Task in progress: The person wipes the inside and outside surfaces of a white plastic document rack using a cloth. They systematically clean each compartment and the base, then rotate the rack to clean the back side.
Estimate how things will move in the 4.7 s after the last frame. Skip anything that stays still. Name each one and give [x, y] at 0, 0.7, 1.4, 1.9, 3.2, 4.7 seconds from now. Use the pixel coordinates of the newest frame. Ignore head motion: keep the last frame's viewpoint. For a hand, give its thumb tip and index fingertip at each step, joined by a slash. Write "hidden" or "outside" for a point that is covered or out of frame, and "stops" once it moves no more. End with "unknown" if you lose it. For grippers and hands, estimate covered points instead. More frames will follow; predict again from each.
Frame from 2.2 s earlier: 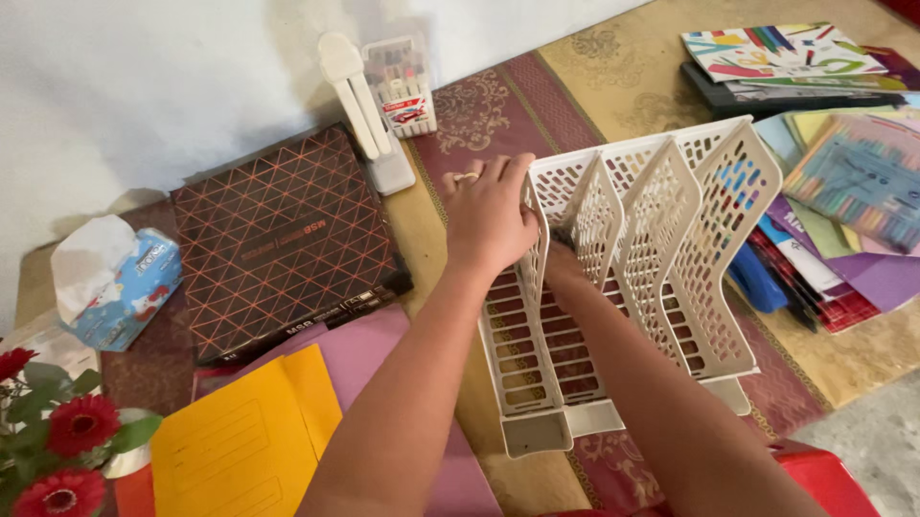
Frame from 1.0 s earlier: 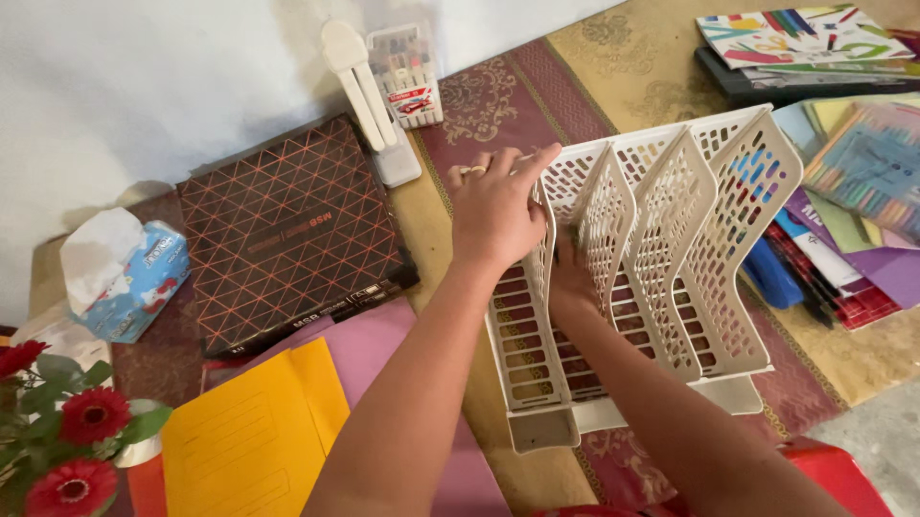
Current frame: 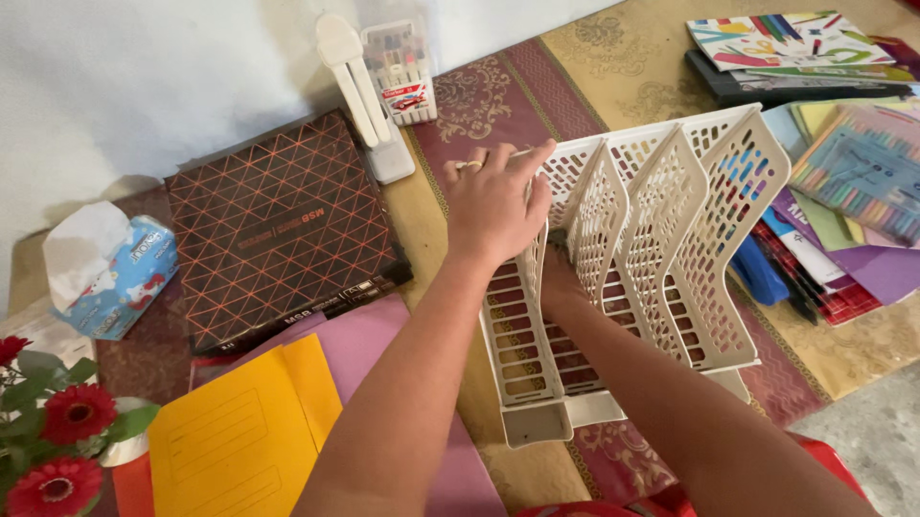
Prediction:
grey-green cloth: [556, 241] [558, 265] [556, 253] [557, 263] hidden hidden
right hand: [510, 262]/[533, 236] [570, 329]/[574, 315] [524, 289]/[536, 278] [562, 326]/[555, 297] [563, 305]/[562, 292] [553, 295]/[541, 270]

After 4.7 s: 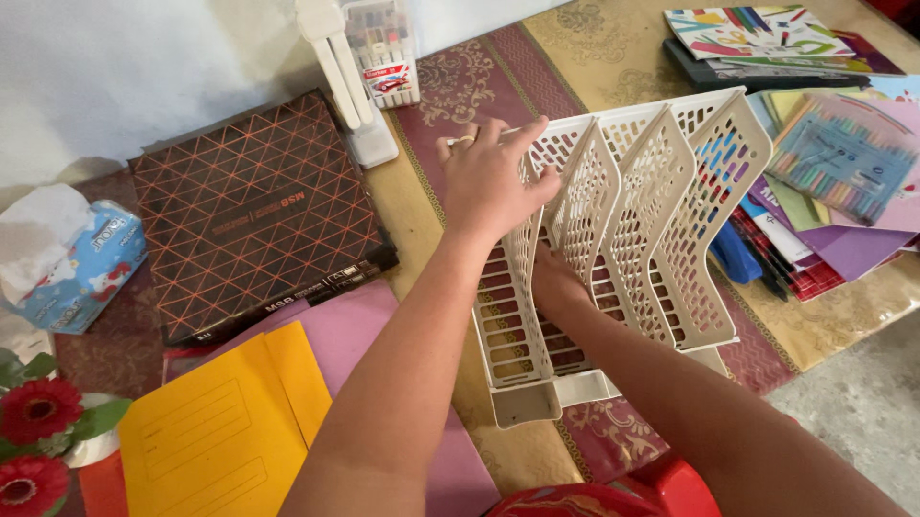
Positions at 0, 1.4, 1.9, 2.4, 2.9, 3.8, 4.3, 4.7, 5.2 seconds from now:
white plastic document rack: [605, 254] [599, 245] [596, 246] [594, 244] [597, 248] [604, 251] [591, 258] [576, 253] [579, 253]
grey-green cloth: hidden hidden [560, 338] [558, 337] [552, 343] [571, 363] [596, 408] [575, 407] [579, 397]
left hand: [550, 173]/[542, 121] [550, 346]/[544, 303] [552, 345]/[543, 298] [544, 346]/[538, 299] [555, 352]/[563, 317] [551, 348]/[566, 321] [543, 354]/[559, 326] [545, 363]/[561, 347] [547, 362]/[555, 362]
right hand: [543, 284]/[531, 259] [544, 311]/[542, 304] [567, 351]/[554, 343] [575, 351]/[569, 348] [573, 360]/[562, 351] [571, 382]/[569, 359] [580, 425]/[609, 402] [564, 417]/[572, 393] [579, 416]/[588, 387]

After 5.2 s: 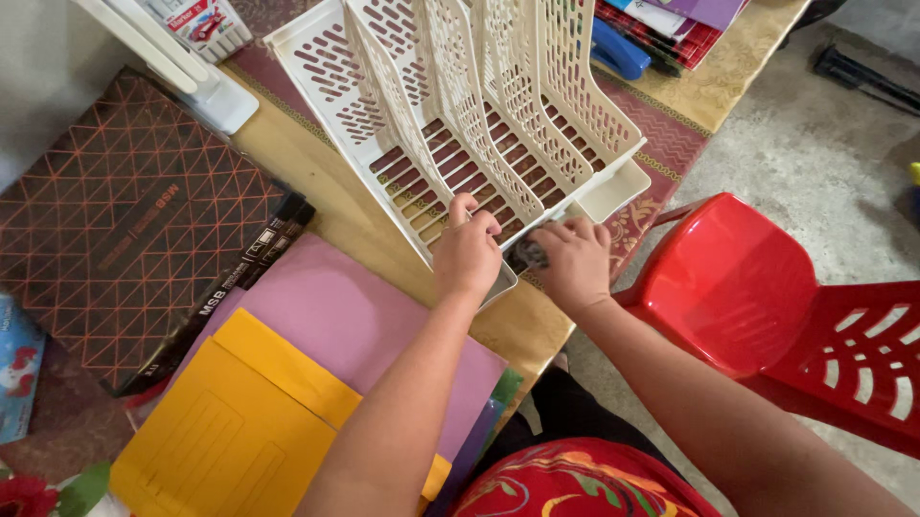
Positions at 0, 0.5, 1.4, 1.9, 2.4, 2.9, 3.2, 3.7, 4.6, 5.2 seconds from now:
grey-green cloth: [529, 254] [523, 257] [522, 260] [523, 258] [519, 260] [553, 237] [548, 241] [550, 241] [547, 241] [557, 239]
right hand: [537, 271]/[533, 242] [544, 266]/[531, 244] [542, 275]/[528, 254] [531, 276]/[517, 256] [527, 273]/[522, 256] [572, 245]/[579, 210] [563, 242]/[569, 219] [573, 247]/[581, 217] [569, 251]/[573, 223] [581, 257]/[590, 215]

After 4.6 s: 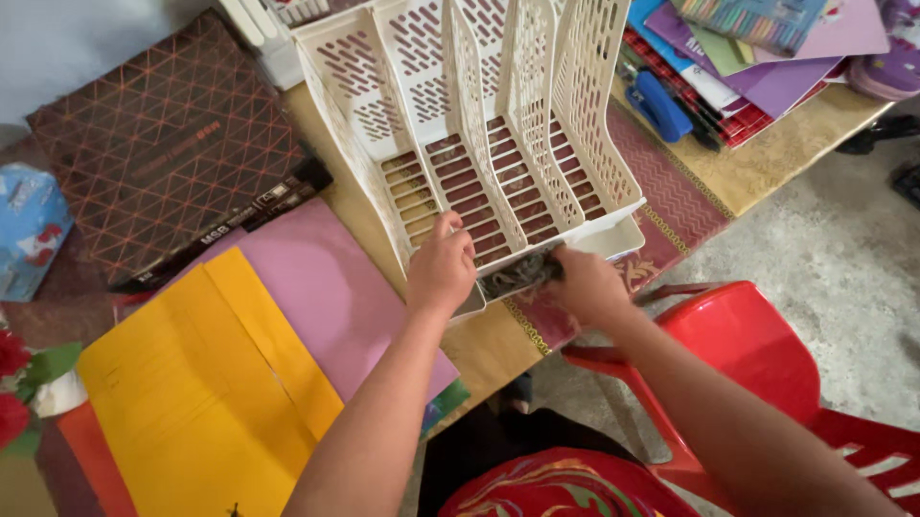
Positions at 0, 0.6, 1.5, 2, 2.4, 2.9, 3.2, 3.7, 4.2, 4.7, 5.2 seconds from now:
white plastic document rack: [477, 144] [484, 140] [483, 143] [484, 143] [489, 132] [495, 134] [498, 138] stops
grey-green cloth: [526, 273] [535, 274] [532, 270] [574, 224] [514, 225] [498, 174] [489, 87] [460, 1] [497, 166] [516, 214] [490, 76]
left hand: [462, 254]/[466, 258] [466, 253]/[469, 259] [466, 252]/[470, 259] [470, 254]/[473, 261] [471, 254]/[475, 256] [476, 254]/[481, 254] [478, 255]/[479, 259] [478, 255]/[478, 260] [474, 255]/[478, 258] [497, 245]/[503, 230] [526, 269]/[524, 263]
right hand: [543, 289]/[557, 263] [551, 297]/[574, 261] [535, 284]/[560, 254] [576, 242]/[595, 206] [521, 244]/[515, 205] [507, 189]/[512, 150] [501, 107]/[510, 54] [470, 13]/outside [498, 187]/[513, 145] [522, 235]/[526, 192] [509, 98]/[518, 50]

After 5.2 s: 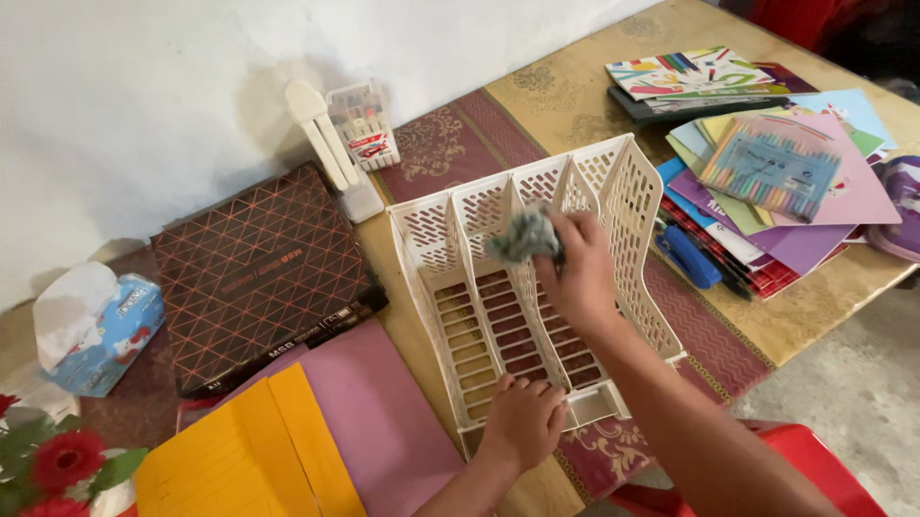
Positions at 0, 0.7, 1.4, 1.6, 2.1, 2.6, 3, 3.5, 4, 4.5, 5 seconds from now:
grey-green cloth: [526, 238] [524, 177] [531, 193] [537, 208] [535, 220] [534, 239] [544, 258] [540, 260] [548, 263] [546, 271] [545, 279]
left hand: [561, 407]/[559, 399] [534, 210]/[477, 172] [542, 247]/[488, 171] [543, 254]/[488, 171] [540, 261]/[492, 169] [536, 259]/[504, 173] stops
right hand: [542, 256]/[550, 220] [543, 187]/[531, 156] [537, 211]/[546, 180] [535, 220]/[537, 197] [543, 217]/[531, 196] [536, 233]/[531, 220] [553, 250]/[545, 238] [538, 244]/[535, 230] [551, 251]/[540, 234] [536, 249]/[536, 235] [550, 263]/[537, 252]

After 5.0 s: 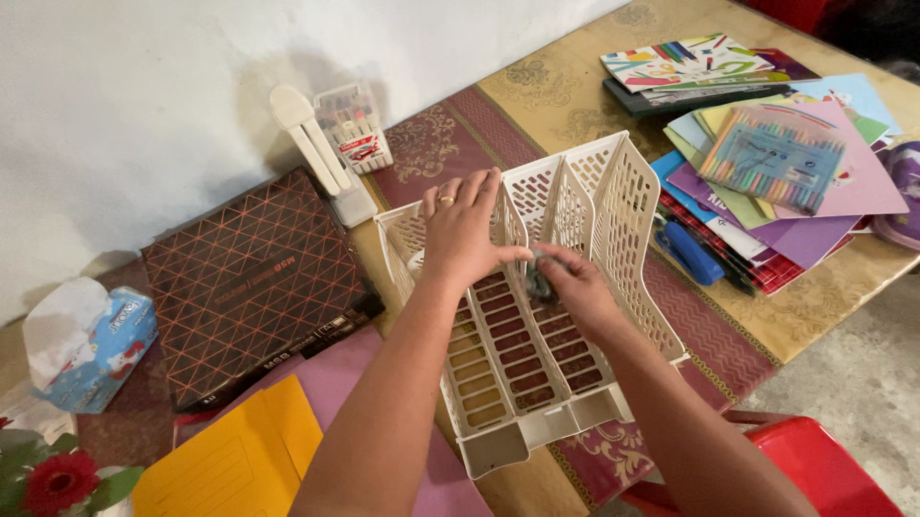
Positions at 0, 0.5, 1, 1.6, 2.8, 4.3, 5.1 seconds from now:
grey-green cloth: [539, 279] [537, 286] [535, 293] hidden hidden [535, 326] [533, 290]
right hand: [544, 262]/[530, 251] [528, 235]/[522, 216] [531, 278]/[526, 265] [527, 230]/[518, 215] [521, 255]/[519, 231] [542, 314]/[531, 299] [535, 287]/[526, 266]

